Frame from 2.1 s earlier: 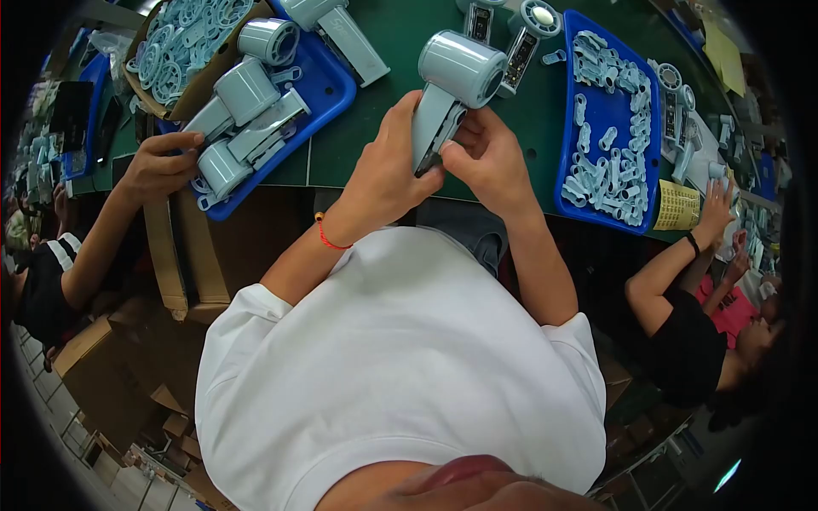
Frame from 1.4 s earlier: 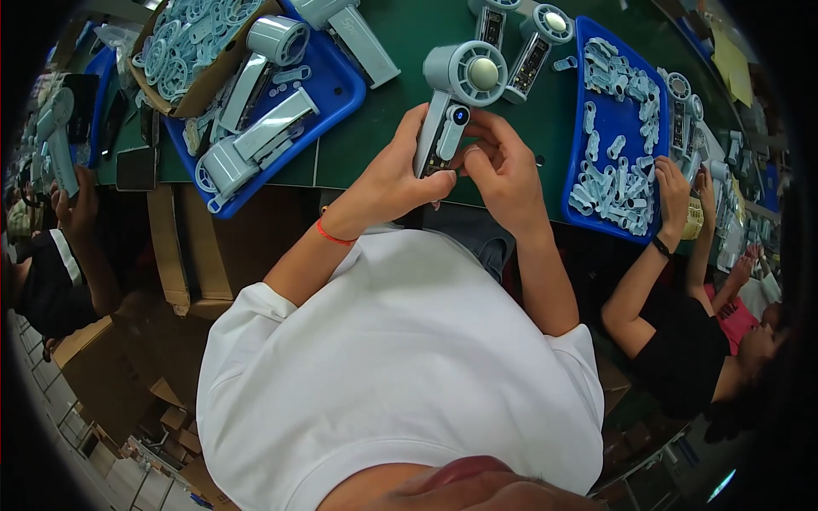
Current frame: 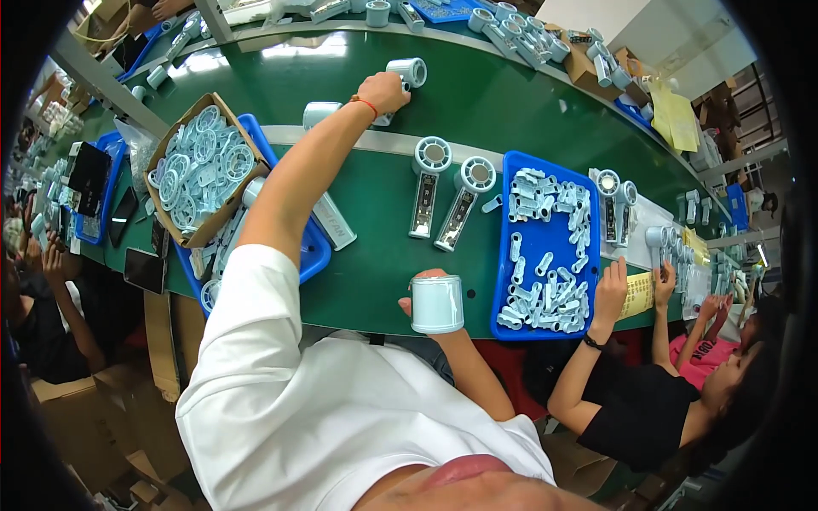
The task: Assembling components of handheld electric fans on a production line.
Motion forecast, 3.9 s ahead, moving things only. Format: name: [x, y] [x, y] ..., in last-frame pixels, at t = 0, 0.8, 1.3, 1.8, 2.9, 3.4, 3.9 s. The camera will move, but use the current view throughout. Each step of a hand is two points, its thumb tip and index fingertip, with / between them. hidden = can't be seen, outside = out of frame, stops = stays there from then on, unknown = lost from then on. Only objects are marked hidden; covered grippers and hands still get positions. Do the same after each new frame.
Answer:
light blue handheld fan: [436, 304] [440, 289] [391, 284] [397, 285] [407, 274] [399, 277] [396, 274]
left hand: [405, 95]/[389, 94] [440, 95]/[439, 85] [387, 308]/[401, 278] [395, 298]/[409, 274] [410, 309]/[411, 279] [399, 317]/[402, 278] [397, 311]/[398, 271]
right hand: [405, 302]/[411, 284] [398, 298]/[413, 274] [416, 310]/[416, 271] [414, 301]/[415, 277] [406, 314]/[434, 271] [400, 317]/[428, 274] [396, 315]/[423, 273]

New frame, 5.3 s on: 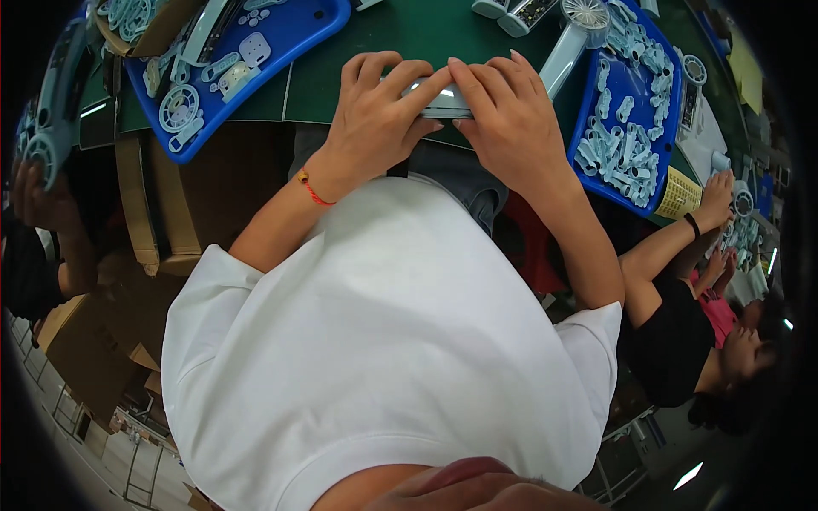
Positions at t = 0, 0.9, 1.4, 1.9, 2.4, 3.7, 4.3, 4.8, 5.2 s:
light blue handheld fan: [441, 97] [445, 97] [439, 94] [478, 82] [499, 46] hidden hidden hidden hidden
light blue handheld fan: hidden hidden hidden hidden hidden outside hidden [419, 30] [432, 39]
small light blue switch cover: hidden hidden hidden hidden hidden hidden hidden [506, 129] [469, 98]
left hand: [430, 122]/[450, 78] [454, 121]/[441, 81] [449, 114]/[432, 79] [457, 129]/[434, 78] [448, 87]/[478, 92] unknown
right hand: [464, 121]/[452, 65] [462, 113]/[458, 77] [459, 113]/[457, 78] [472, 102]/[484, 55] [537, 56]/[560, 16] [594, 121]/[589, 106] [524, 36]/[485, 19] [492, 137]/[502, 107] [471, 101]/[479, 73]

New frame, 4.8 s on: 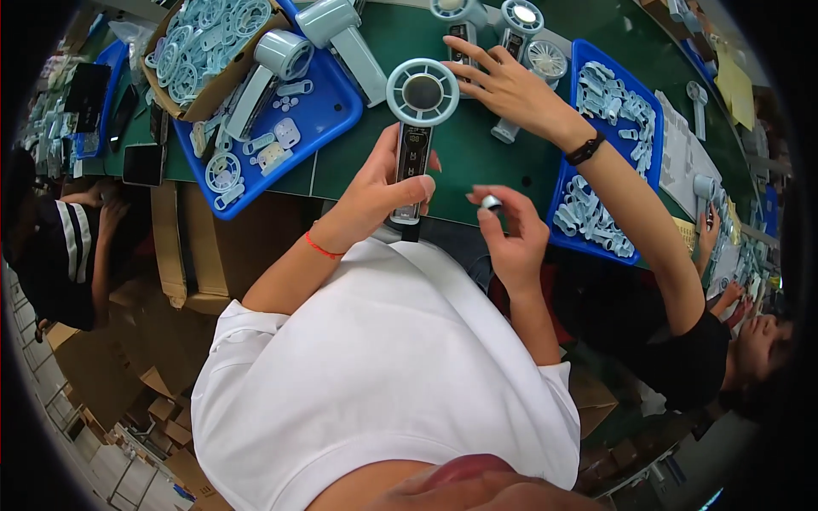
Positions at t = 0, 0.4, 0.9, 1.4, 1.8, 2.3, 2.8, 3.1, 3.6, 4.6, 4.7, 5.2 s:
light blue handheld fan: [417, 125] [429, 129] [445, 132] [440, 136] [439, 136] [447, 136] [446, 138] [448, 131] [418, 114] [451, 137] [451, 137] [459, 140]
small light blue switch cover: [491, 204] [457, 182] [450, 170] [445, 169] [444, 169] [448, 168] [447, 175] [452, 169] [588, 173] [455, 171] stops
left hand: [431, 180]/[425, 130] [433, 192]/[420, 128] [451, 200]/[423, 122] [446, 194]/[419, 124] [442, 191]/[418, 126] [445, 187]/[426, 129] [452, 203]/[430, 128] [455, 199]/[429, 119] [442, 181]/[403, 110] [456, 198]/[429, 126] [451, 195]/[426, 127] [450, 191]/[435, 131]
right hand: [480, 212]/[487, 186] [458, 185]/[466, 159] [449, 168]/[459, 159] [447, 164]/[457, 157] [447, 162]/[454, 161] [450, 162]/[457, 163] [453, 161]/[460, 168] [454, 156]/[463, 152] [610, 175]/[606, 150] [457, 163]/[464, 158] [457, 163]/[463, 162] [460, 158]/[464, 165]

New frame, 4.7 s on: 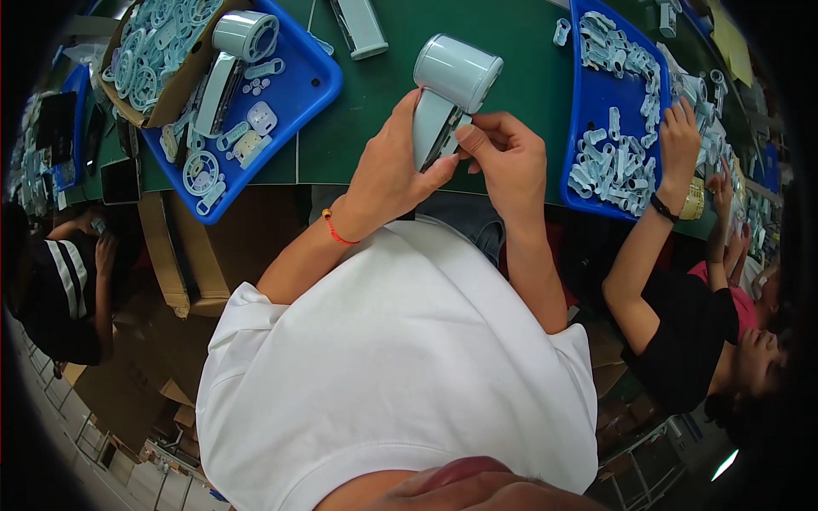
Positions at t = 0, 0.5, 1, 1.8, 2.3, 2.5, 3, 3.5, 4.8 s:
light blue handheld fan: [446, 98] [455, 101] [470, 111] [471, 114] [485, 101] [412, 110] [421, 124] [416, 125] [440, 86]
small light blue switch cover: [455, 135] [458, 137] [466, 144] [464, 141] hidden hidden hidden hidden [437, 123]
left hand: [454, 162]/[417, 90] [452, 158]/[428, 94] [462, 170]/[448, 118] [466, 160]/[454, 123] [397, 146]/[398, 128] [414, 195]/[430, 194] [419, 153]/[433, 110] [417, 153]/[432, 115] [452, 143]/[436, 84]
right hand: [456, 126]/[463, 124] [460, 121]/[464, 127] [472, 147]/[451, 114] [472, 133]/[453, 104] [433, 118]/[441, 104] [423, 129]/[441, 92] [444, 156]/[451, 110] [446, 156]/[452, 115] [438, 177]/[445, 128]

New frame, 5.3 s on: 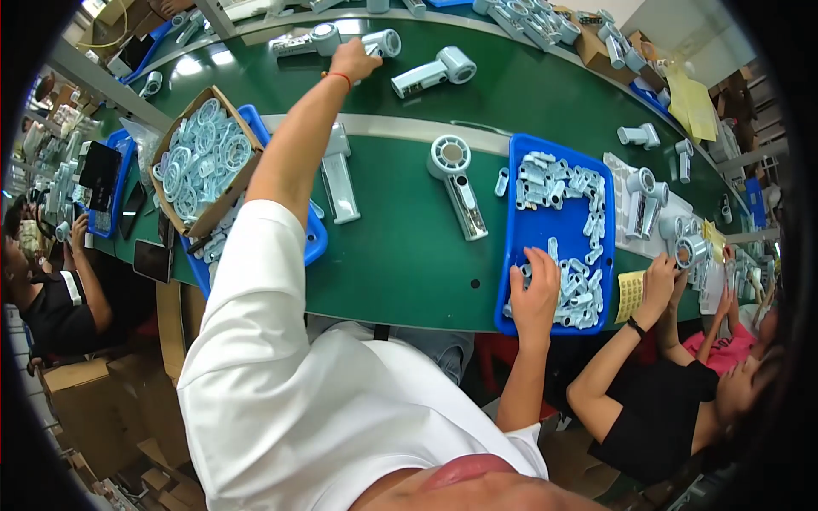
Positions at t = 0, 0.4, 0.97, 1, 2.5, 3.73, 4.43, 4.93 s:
light blue handheld fan: [371, 49] [380, 50] [394, 59] [394, 59] hidden hidden hidden hidden
light blue handheld fan: [311, 42] [311, 42] [347, 39] [346, 40] [398, 262] [408, 265] [445, 302] [384, 293]
small light blue switch cover: hidden hidden [531, 278] [525, 286] [412, 283] [412, 288] hidden hidden
left hand: [380, 59]/[362, 51] [384, 52]/[369, 36] [324, 47]/[332, 33] [325, 47]/[332, 33] [416, 309]/[390, 242] [411, 306]/[393, 255] [385, 294]/[373, 255] [408, 368]/[419, 373]
right hand: [519, 270]/[529, 253] [518, 272]/[525, 252] [524, 285]/[530, 271] [519, 287]/[525, 273] [411, 284]/[422, 269] [412, 283]/[422, 283] [401, 288]/[417, 264] [394, 287]/[405, 258]

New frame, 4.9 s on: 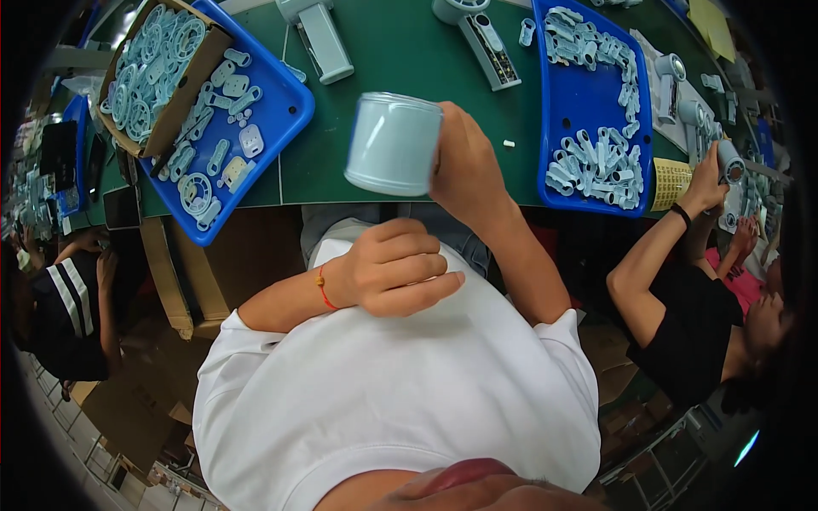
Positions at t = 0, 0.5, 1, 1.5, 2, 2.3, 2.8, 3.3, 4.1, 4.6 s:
light blue handheld fan: [399, 146] [418, 137] [417, 136] [438, 115] [420, 104] outside outside hidden hidden hidden
light blue handheld fan: [477, 29] [477, 29] [477, 29] [477, 29] [477, 29] [477, 29] [477, 29] [477, 29] [397, 86] [394, 93]
small light blue switch cover: hidden hidden hidden [453, 146] [426, 133] outside hidden hidden hidden hidden
left hand: [439, 254]/[456, 260] [419, 160]/[437, 120] [417, 159]/[439, 122] [427, 161]/[379, 86] [435, 158]/[420, 106] [419, 6]/outside outside [503, 39]/[458, 19] [416, 137]/[420, 90] [410, 147]/[412, 103]
right hand: [405, 151]/[418, 108] [439, 168]/[442, 123] [439, 162]/[442, 123] [444, 166]/[451, 121] [425, 169]/[431, 121] [503, 129]/[506, 97] [572, 131]/[575, 114] [538, 69]/[547, 52] [426, 154]/[449, 85] [414, 169]/[442, 98]

